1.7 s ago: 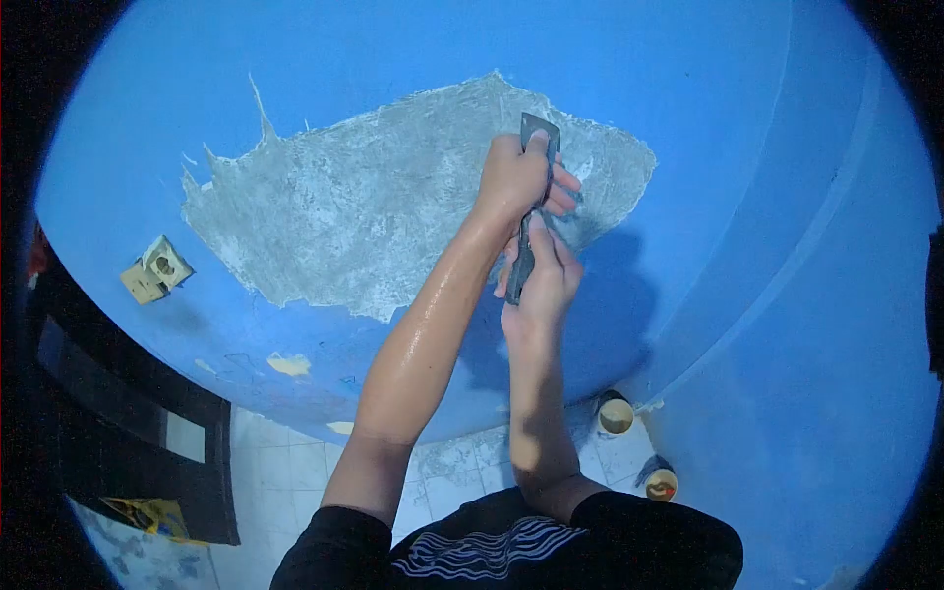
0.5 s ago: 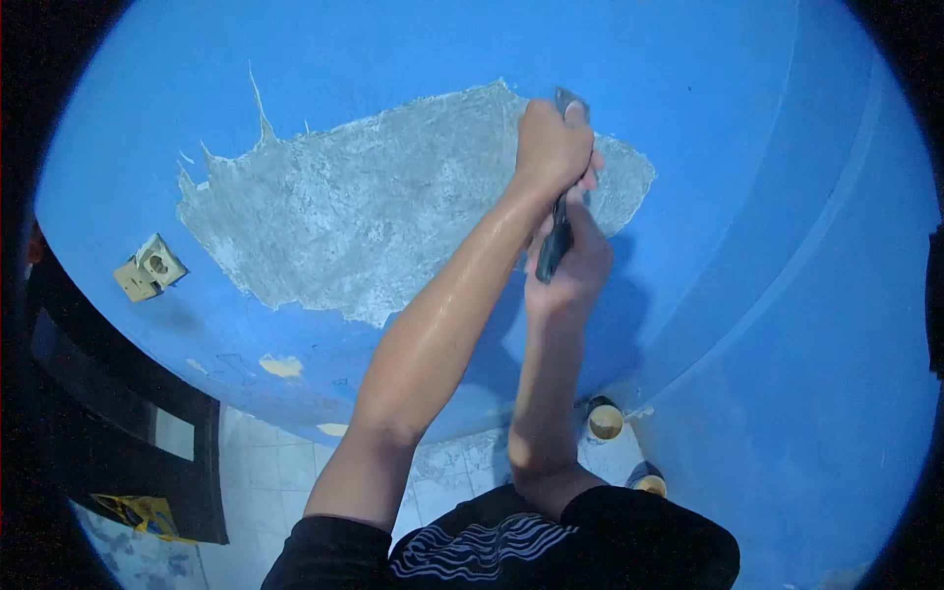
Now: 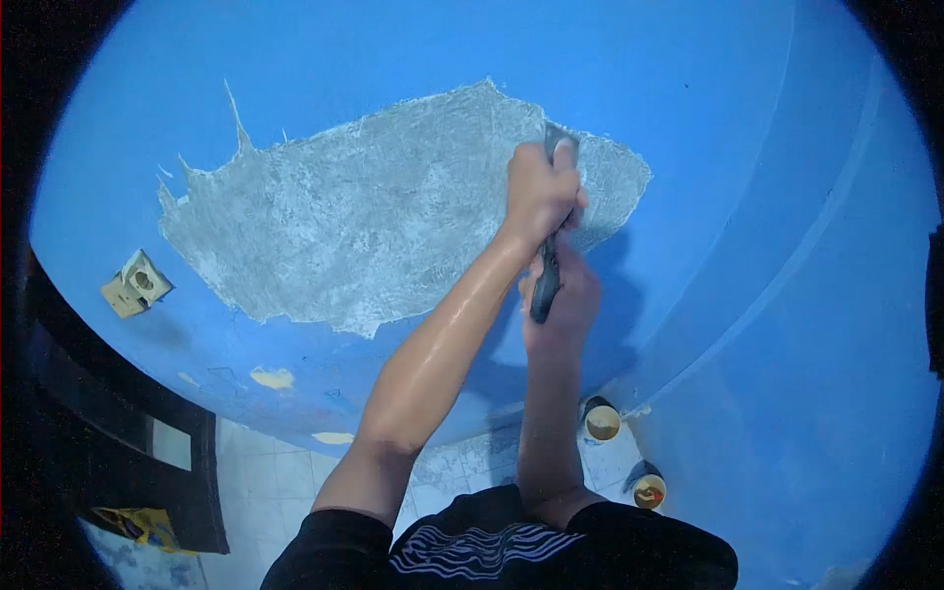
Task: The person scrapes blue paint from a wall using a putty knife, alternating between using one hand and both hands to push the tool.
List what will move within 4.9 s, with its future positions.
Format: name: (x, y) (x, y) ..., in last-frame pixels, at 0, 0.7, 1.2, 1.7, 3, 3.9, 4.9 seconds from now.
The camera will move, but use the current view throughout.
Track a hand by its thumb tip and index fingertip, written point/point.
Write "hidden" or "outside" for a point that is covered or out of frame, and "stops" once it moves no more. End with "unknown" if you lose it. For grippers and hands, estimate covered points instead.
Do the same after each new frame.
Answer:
putty knife with black handle: (555, 224) (566, 227) (574, 223) (565, 226) (573, 227) (587, 216) (598, 221)
left hand: (567, 141)/(577, 188) (582, 141)/(591, 178) (578, 144)/(596, 184) (577, 149)/(590, 190) (591, 149)/(599, 190) (596, 139)/(604, 182) (612, 153)/(617, 190)
right hand: (568, 237)/(544, 245) (582, 236)/(561, 249) (589, 231)/(567, 247) (578, 237)/(556, 253) (588, 248)/(567, 249) (598, 235)/(583, 244) (609, 243)/(590, 250)

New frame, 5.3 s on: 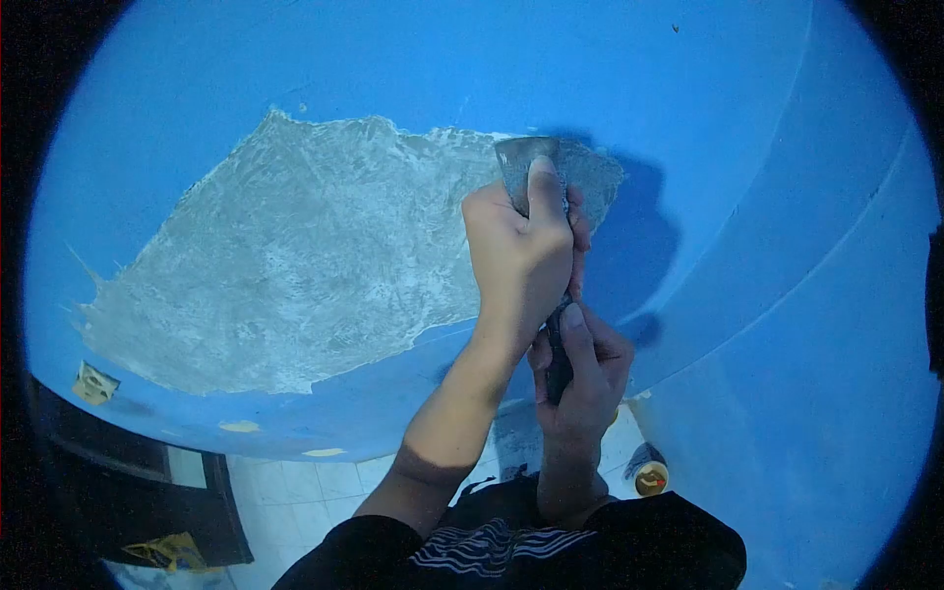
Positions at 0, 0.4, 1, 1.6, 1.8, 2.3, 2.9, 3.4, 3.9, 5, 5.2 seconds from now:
putty knife with black handle: (549, 274) (562, 229) (551, 287) (548, 280) (536, 295) (558, 264) (550, 290) (576, 271) (542, 295) (598, 240) (567, 269)
left hand: (547, 159)/(579, 212) (584, 87)/(602, 152) (558, 161)/(577, 224) (569, 153)/(573, 217) (559, 179)/(564, 242) (605, 157)/(588, 165) (572, 203)/(563, 207) (613, 183)/(595, 200) (522, 338)/(519, 300) (585, 285)/(570, 279) (572, 310)/(561, 300)
right hand: (576, 306)/(546, 301) (586, 262)/(551, 297) (579, 311)/(548, 329) (570, 303)/(544, 319) (554, 318)/(528, 342) (567, 284)/(545, 281) (558, 320)/(542, 337) (580, 299)/(549, 298) (536, 335)/(539, 308) (533, 240)/(566, 226) (505, 263)/(550, 250)

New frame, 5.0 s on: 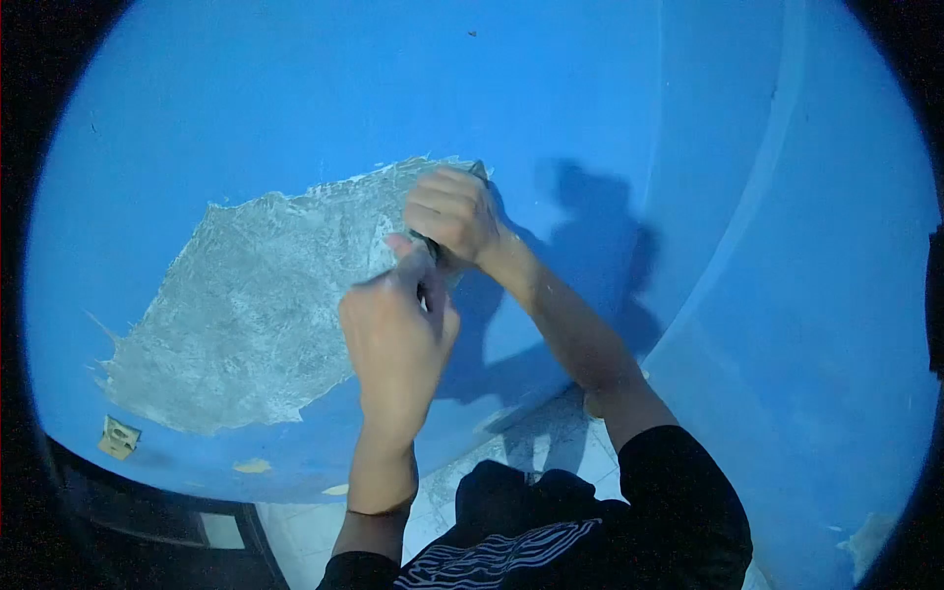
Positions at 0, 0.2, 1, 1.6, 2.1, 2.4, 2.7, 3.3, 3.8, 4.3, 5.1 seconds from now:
putty knife with black handle: (445, 232) (425, 261) (447, 244) (443, 269) (466, 255) (462, 230) (468, 253) (448, 256) (466, 245) (438, 259) (428, 257)
left hand: (430, 268)/(422, 267) (420, 289)/(413, 284) (450, 255)/(439, 281) (346, 300)/(371, 291) (464, 369)/(417, 315) (437, 258)/(419, 229) (373, 404)/(374, 333) (375, 345)/(376, 299) (490, 295)/(436, 217) (409, 263)/(350, 161) (204, 483)/(164, 333)
right hand: (399, 246)/(425, 228) (385, 269)/(419, 250) (407, 254)/(433, 239) (375, 301)/(421, 286) (401, 284)/(446, 284) (399, 243)/(430, 246) (402, 246)/(441, 267) (387, 238)/(429, 261) (401, 245)/(438, 257) (367, 246)/(400, 255) (371, 236)/(406, 256)

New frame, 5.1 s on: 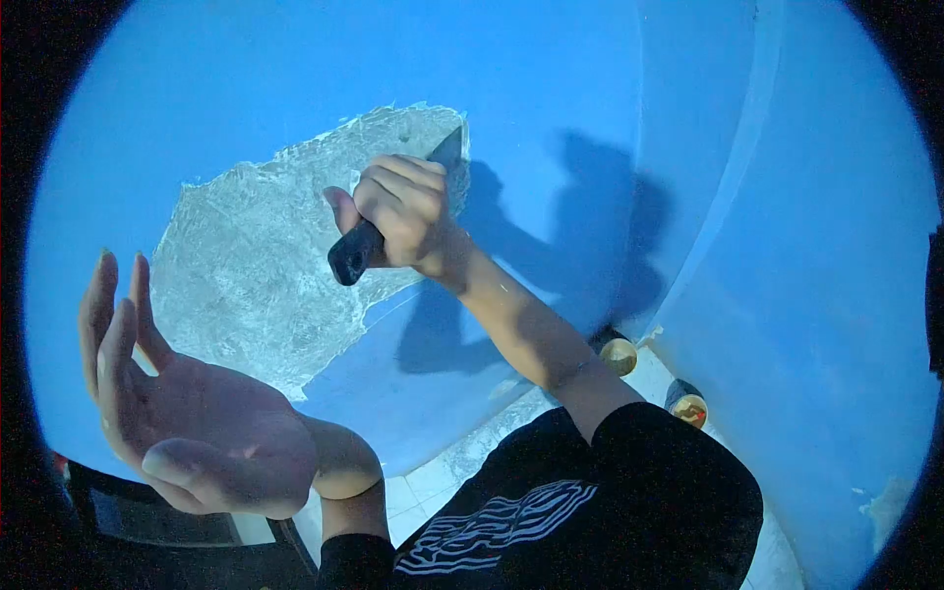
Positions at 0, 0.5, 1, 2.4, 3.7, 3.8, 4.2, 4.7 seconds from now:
putty knife with black handle: (398, 206) (428, 202) (436, 180) (442, 211) (460, 200) (456, 210) (447, 211) (434, 214)
left hand: (146, 448)/(107, 295) (335, 299)/(283, 217) (355, 130)/(342, 84) (210, 409)/(240, 258) (264, 397)/(210, 182) (290, 405)/(210, 243) (270, 533)/(238, 372) (372, 155)/(341, 82)
right hand: (336, 191)/(375, 207) (361, 191)/(401, 204) (376, 162)/(398, 177) (377, 201)/(419, 226) (407, 181)/(439, 206) (393, 198)/(431, 220) (382, 203)/(421, 227) (367, 204)/(406, 219)

